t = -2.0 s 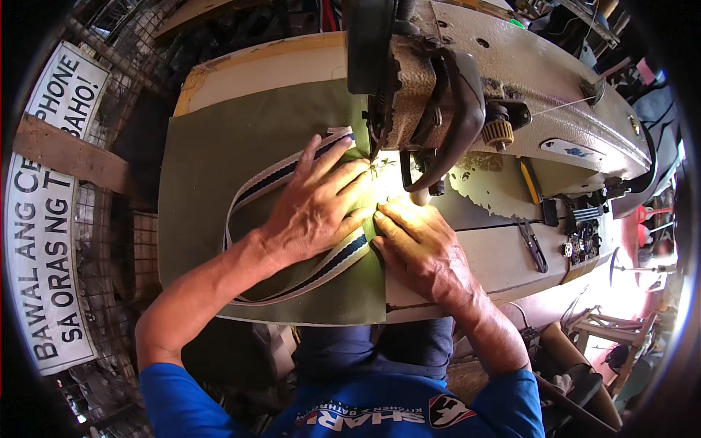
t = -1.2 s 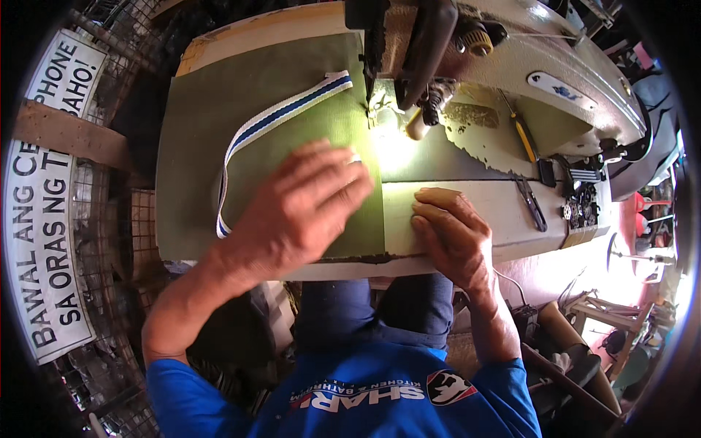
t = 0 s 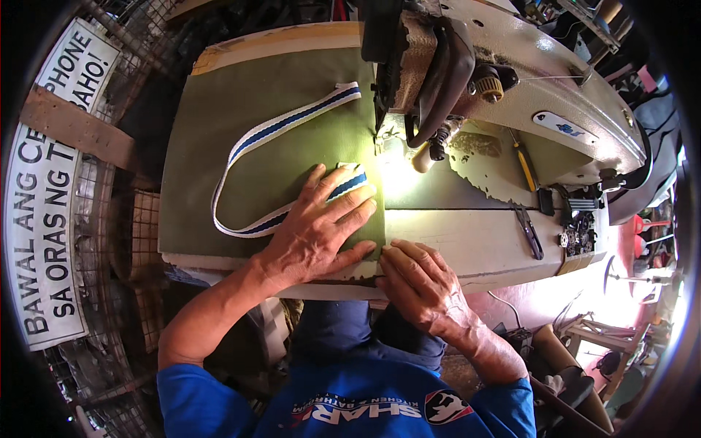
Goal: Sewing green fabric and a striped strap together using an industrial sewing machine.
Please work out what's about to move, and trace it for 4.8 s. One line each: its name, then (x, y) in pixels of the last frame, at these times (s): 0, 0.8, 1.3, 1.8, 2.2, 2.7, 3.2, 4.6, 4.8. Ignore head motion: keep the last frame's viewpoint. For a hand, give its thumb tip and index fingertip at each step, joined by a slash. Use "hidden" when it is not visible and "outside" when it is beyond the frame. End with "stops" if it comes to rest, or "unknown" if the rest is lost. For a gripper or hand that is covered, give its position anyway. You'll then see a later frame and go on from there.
green fabric panel with striped handle: (272, 153) (280, 117) (279, 93) (271, 91) (266, 96) (227, 205) (216, 221) (333, 239) (358, 244)
small metal thread snips: (529, 232) (529, 232) (529, 232) (529, 232) (529, 232) (529, 232) (530, 222) (481, 206) (490, 189)
left hand: (368, 242)/(373, 202) (366, 190)/(369, 152) (364, 157)/(365, 123) (365, 130)/(372, 98) (367, 131)/(383, 116) (272, 144)/(266, 126) (259, 173)/(243, 157) (386, 171)/(383, 162) (349, 155)/(344, 152)
right hand: (389, 283)/(389, 261) (381, 241)/(387, 202) (637, 196)/(643, 172) (643, 147)/(640, 120) (645, 173)/(653, 162) (646, 160)/(641, 147) (535, 231)/(537, 213) (465, 207)/(469, 205) (470, 200)/(477, 201)

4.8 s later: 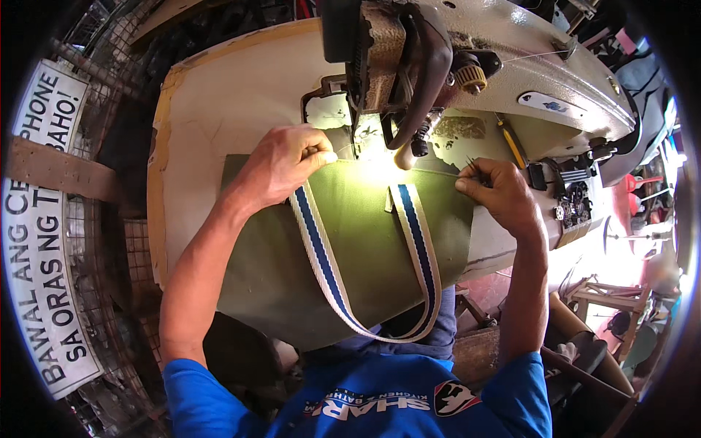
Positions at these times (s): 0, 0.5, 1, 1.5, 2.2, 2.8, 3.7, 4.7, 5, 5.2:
green fabric panel with striped handle: (350, 246) (352, 243) (391, 246) (402, 247) (399, 256) (387, 259) (374, 269) (409, 250) (391, 248) (385, 257)
small metal thread snips: (479, 173) (477, 172) (533, 181) (452, 197) (441, 188) (426, 177) (307, 177) (538, 203) hidden hidden
left hand: (329, 157)/(323, 155) (316, 162)/(308, 159) (311, 174)/(303, 166) (329, 174)/(336, 170) (313, 200)/(328, 188) (295, 168)/(295, 162) (298, 178)/(301, 165) (321, 184)/(308, 139) (323, 309)/(306, 292) (334, 320)/(307, 301)
right hand: (460, 186)/(467, 185) (460, 184)/(468, 186) (517, 186)/(524, 179) (449, 198)/(446, 165) (448, 217)/(432, 185) (428, 163)/(437, 146) (324, 185)/(331, 169) (530, 204)/(544, 183) (486, 194)/(464, 157) (474, 175)/(461, 159)

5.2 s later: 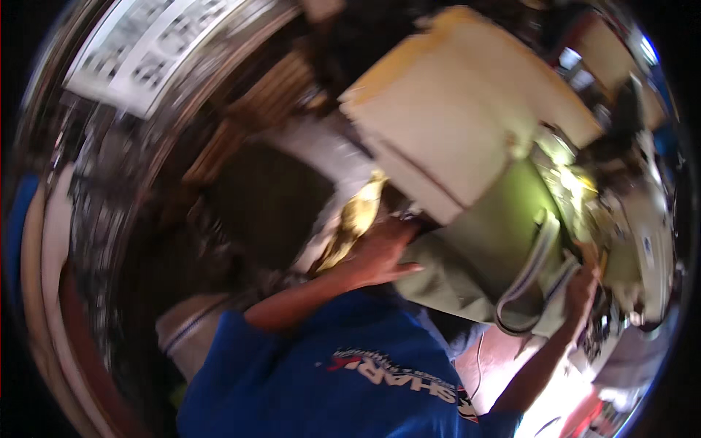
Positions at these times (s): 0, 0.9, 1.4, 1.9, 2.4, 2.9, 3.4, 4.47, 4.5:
green fabric panel with striped handle: (498, 252) (464, 218) (469, 221) (470, 219) (469, 220) (465, 223) (455, 217) (387, 165) (370, 165)
second green fabric panel with striped handle: hidden (172, 267) (170, 266) (138, 275) (174, 261) (176, 266) stops
left hand: (420, 262)/(418, 230) (364, 216)/(362, 207) (212, 254)/(213, 245) (110, 265)/(111, 267) (193, 270)/(194, 264) (221, 273)/(214, 265) (381, 236)/(374, 227) (326, 145)/(324, 106) (309, 143)/(309, 106)
right hand: (575, 257)/(578, 240) (577, 234)/(575, 209) (555, 214)/(552, 193) (556, 213)/(552, 193) (556, 214)/(553, 193) (555, 215)/(553, 193) (550, 231)/(545, 206) (507, 194)/(514, 152) (493, 192)/(501, 146)

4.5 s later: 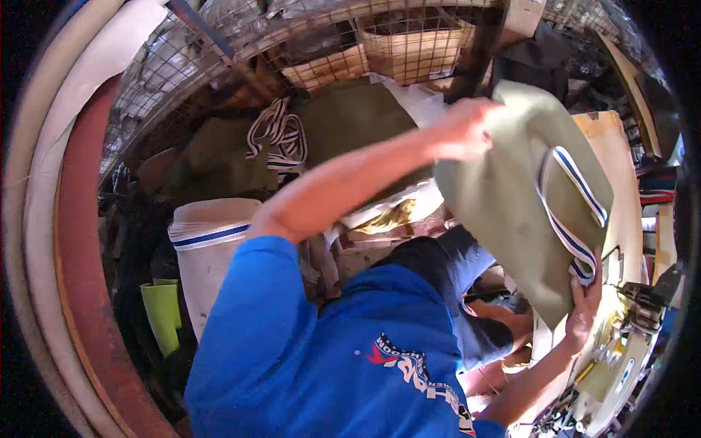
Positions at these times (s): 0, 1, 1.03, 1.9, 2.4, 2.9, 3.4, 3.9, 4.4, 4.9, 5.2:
green fabric panel with striped handle: (526, 197) (226, 157) (235, 159) (235, 159) (235, 159) (235, 159) (235, 159) (235, 159) hidden hidden hidden
plain green fabric panel: (356, 120) (356, 120) (356, 120) (356, 120) (364, 150) (391, 129) (476, 251) (640, 267) (579, 260) (582, 267) (553, 258)
left hand: (483, 137)/(502, 108) (239, 152)/(229, 142) (252, 154)/(242, 145) (308, 126)/(297, 119) (319, 109)/(320, 96) (353, 106)/(354, 101) (441, 269)/(452, 259) (641, 93)/(651, 108) (590, 283)/(604, 293) (594, 279)/(606, 282) (575, 306)/(591, 301)
right hand: (576, 275)/(594, 245) (536, 229)/(539, 204) (555, 234)/(557, 213) (574, 291)/(580, 279) (575, 300)/(579, 289) (576, 285)/(584, 273) (483, 290)/(491, 262) (535, 324)/(565, 307) (528, 319)/(545, 299) (552, 344)/(557, 317) (535, 341)/(562, 350)

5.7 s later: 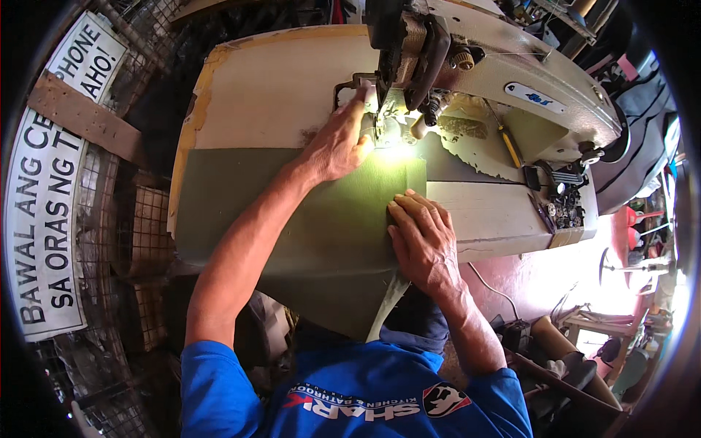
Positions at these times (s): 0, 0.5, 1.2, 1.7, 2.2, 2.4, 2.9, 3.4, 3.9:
plain green fabric panel: (305, 228) (307, 228) (308, 220) (305, 192) (311, 184) stops
left hand: (371, 139)/(371, 97) (367, 153)/(361, 110) (370, 153)/(367, 113) (346, 103)/(342, 74) (210, 164)/(203, 136) stops
right hand: (395, 231)/(396, 205) (395, 231)/(397, 202) (398, 220)/(398, 186) (399, 197)/(401, 165) (409, 192)/(411, 161) (408, 193)/(411, 161) (408, 197)/(415, 177) (408, 197)/(417, 184) (407, 193)/(413, 167)

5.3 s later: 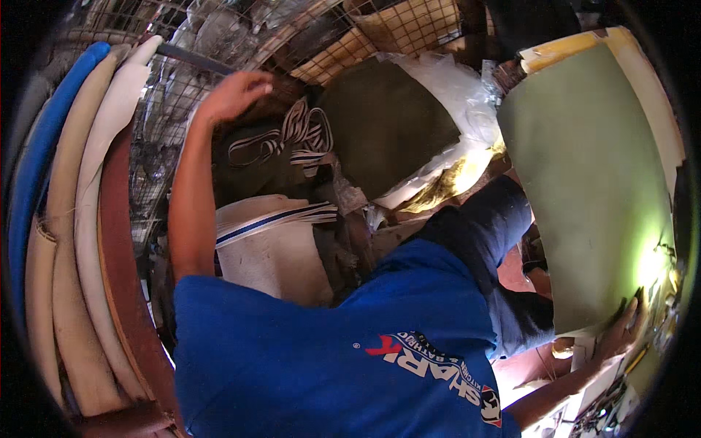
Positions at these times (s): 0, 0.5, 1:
white and blue striped strap: (272, 220) (277, 219) (288, 178)
left hand: (271, 90)/(269, 80) (294, 227)/(286, 209) (300, 186)/(294, 180)
right hand: (637, 302)/(644, 290) (638, 307)/(645, 296) (641, 318)/(650, 310)

